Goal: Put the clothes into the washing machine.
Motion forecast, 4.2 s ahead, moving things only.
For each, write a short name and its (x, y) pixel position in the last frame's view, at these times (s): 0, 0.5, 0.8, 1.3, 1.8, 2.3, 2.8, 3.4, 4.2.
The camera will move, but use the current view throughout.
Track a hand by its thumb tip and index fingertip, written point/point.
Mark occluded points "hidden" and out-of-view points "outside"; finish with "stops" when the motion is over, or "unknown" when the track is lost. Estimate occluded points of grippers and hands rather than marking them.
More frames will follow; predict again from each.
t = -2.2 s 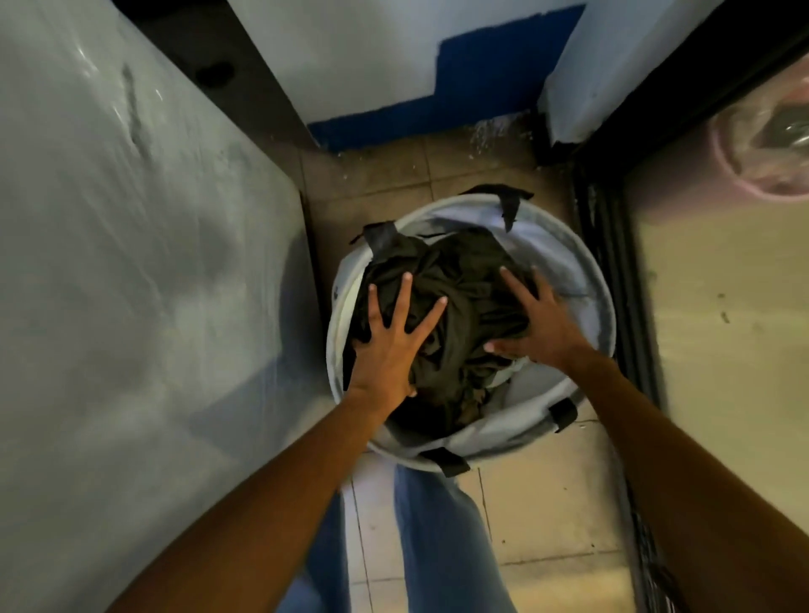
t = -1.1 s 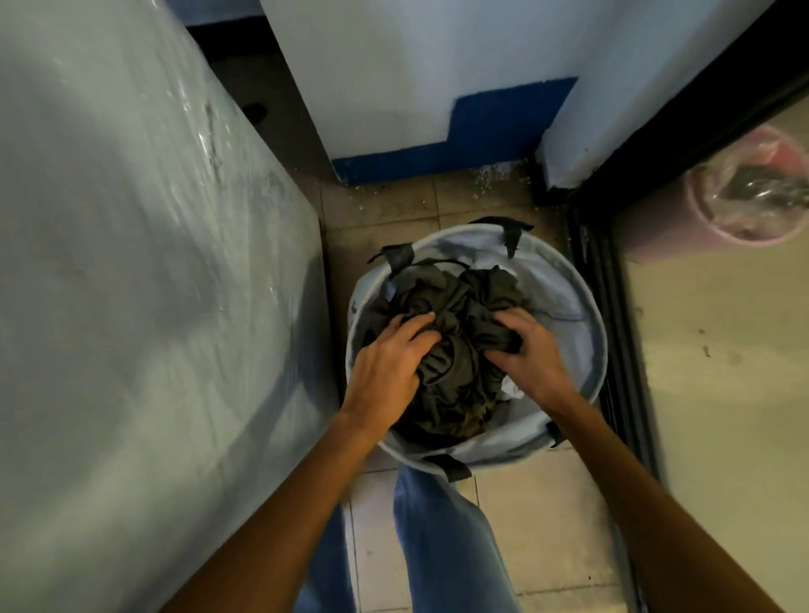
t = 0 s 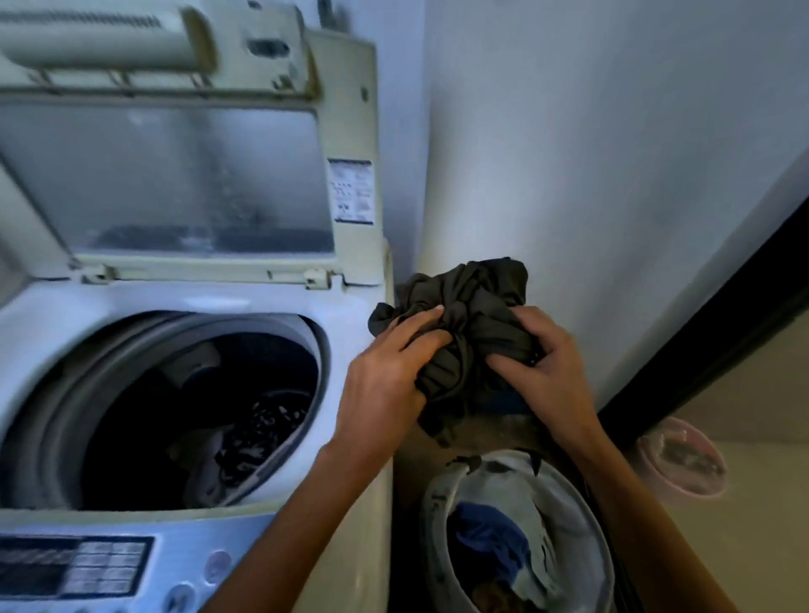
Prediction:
dark olive garment: (463, 331) (153, 286) (131, 354) hidden hidden hidden hidden hidden hidden
left hand: (423, 366)/(446, 335) (132, 322)/(137, 286) (93, 388)/(113, 354) (107, 421)/(118, 352) (182, 397)/(195, 344) (389, 418)/(397, 363) (521, 476)/(511, 431) (505, 528)/(490, 481) (475, 518)/(485, 492)
right hand: (480, 351)/(482, 314) (166, 297)/(169, 257) (148, 368)/(159, 332) (117, 395)/(132, 374) (179, 383)/(200, 352) (409, 404)/(420, 370) (550, 478)/(555, 464) (524, 527)/(537, 526) (519, 525)/(524, 516)

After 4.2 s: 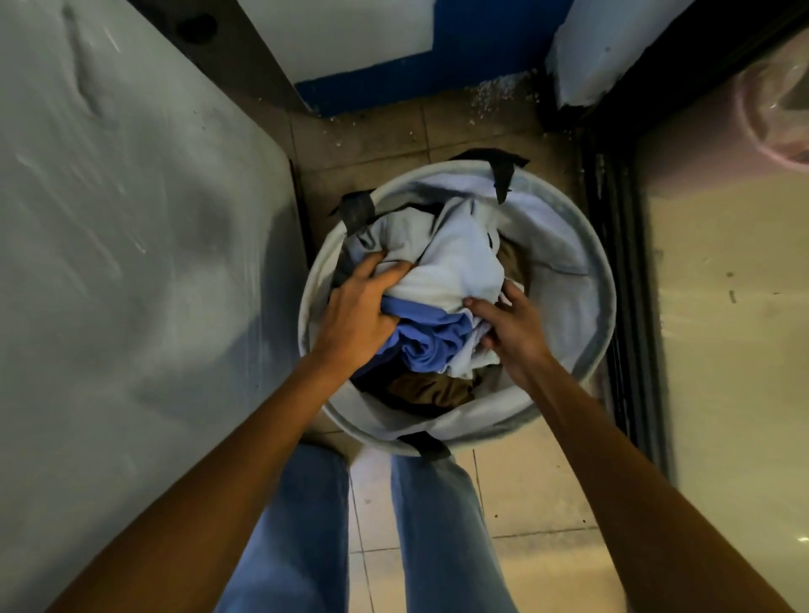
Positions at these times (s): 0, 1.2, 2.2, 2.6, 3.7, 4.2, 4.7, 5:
light grey and blue clothes bundle: (432, 291) hidden outside outside stops

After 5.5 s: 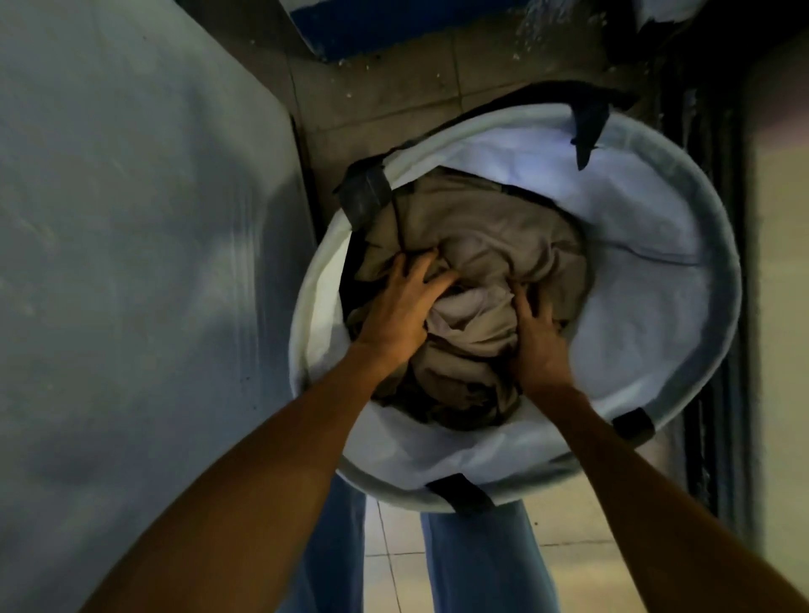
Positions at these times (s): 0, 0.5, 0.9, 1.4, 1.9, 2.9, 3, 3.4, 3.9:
large brown cloth: (468, 297) (459, 307) (437, 361) hidden hidden hidden hidden hidden hidden
left hand: (425, 317)/(449, 275) (421, 315)/(430, 268) (340, 356)/(345, 252) unknown
right hand: (497, 330)/(516, 272) (515, 341)/(519, 294) (557, 430)/(560, 390) unknown

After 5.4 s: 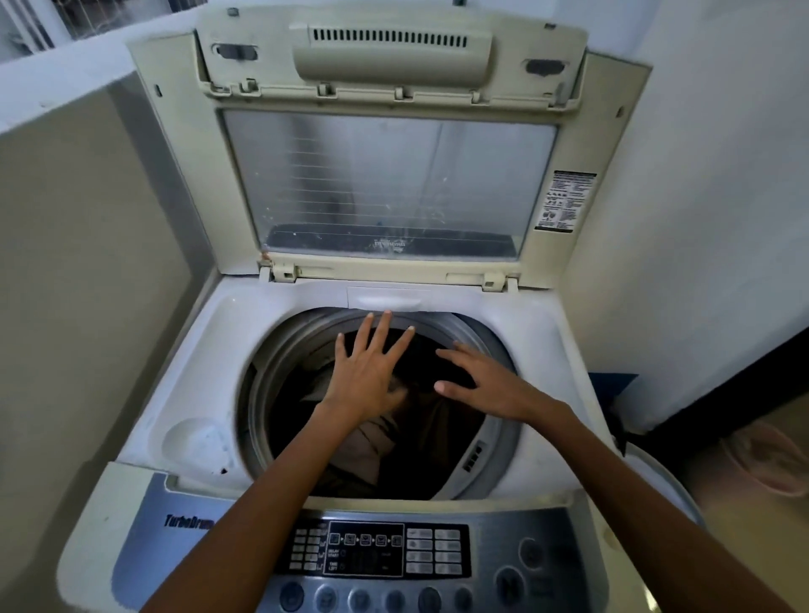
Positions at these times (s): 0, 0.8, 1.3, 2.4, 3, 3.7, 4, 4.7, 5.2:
black garment: hidden (582, 520) (582, 520) (553, 527) (591, 518) (665, 452) (680, 379) (386, 385) (386, 427)
left hand: (408, 388)/(412, 321) (696, 417)/(681, 360) (627, 517)/(607, 472) (538, 504)/(541, 490) (573, 504)/(581, 482) (664, 475)/(671, 425) (685, 422)/(708, 365) (366, 411)/(358, 347) (405, 421)/(377, 358)
right hand: (432, 385)/(434, 347) (698, 422)/(682, 384) (659, 509)/(646, 478) (574, 524)/(562, 503) (622, 512)/(610, 492) (712, 439)/(704, 412) (758, 372)/(745, 341) (432, 392)/(415, 348) (414, 404)/(408, 361)

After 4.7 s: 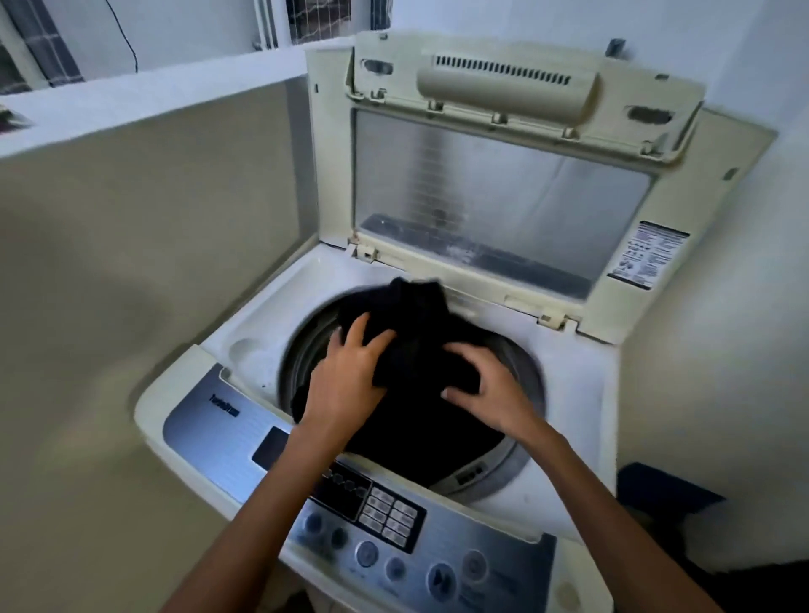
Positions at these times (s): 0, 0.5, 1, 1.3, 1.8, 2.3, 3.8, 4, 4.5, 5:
black garment: (411, 373) (394, 415) stops
blue plaid shirt: outside outside outside outside outside outside outside outside (650, 581) (802, 554)
left hand: (379, 380)/(392, 325) (412, 406)/(407, 343) (517, 425)/(507, 352) (665, 494)/(644, 410) outside/(709, 533) outside/(590, 582) (555, 608)/(555, 606) (562, 607)/(572, 595) (603, 591)/(630, 570) (744, 546)/(749, 524)
right hand: (444, 389)/(443, 346) (425, 395)/(436, 358) (525, 415)/(537, 368) (663, 474)/(667, 419) (758, 597)/(745, 551) outside outside/(576, 601) outside/(596, 598) (669, 591)/(675, 574) outside

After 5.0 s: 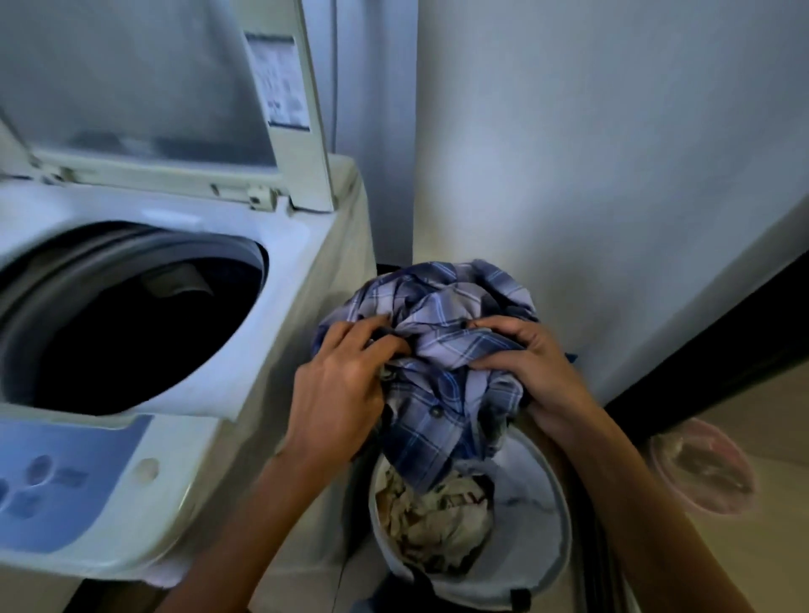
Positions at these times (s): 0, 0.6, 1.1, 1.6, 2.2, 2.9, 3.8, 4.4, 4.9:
blue plaid shirt: (436, 360) (198, 173) outside (79, 268) (159, 336) (159, 336) hidden hidden hidden
left hand: (370, 368)/(402, 347) (40, 188)/(149, 153) outside (17, 267)/(69, 244) (117, 338)/(147, 280) (295, 319)/(303, 250) (441, 484)/(442, 438) (424, 527)/(424, 470) (419, 527)/(421, 475)
right hand: (465, 363)/(462, 337) (280, 175)/(212, 81) outside (98, 264)/(83, 241) (139, 306)/(169, 281) (319, 319)/(334, 280) (467, 507)/(488, 475) (455, 512)/(471, 475) (453, 519)/(471, 475)

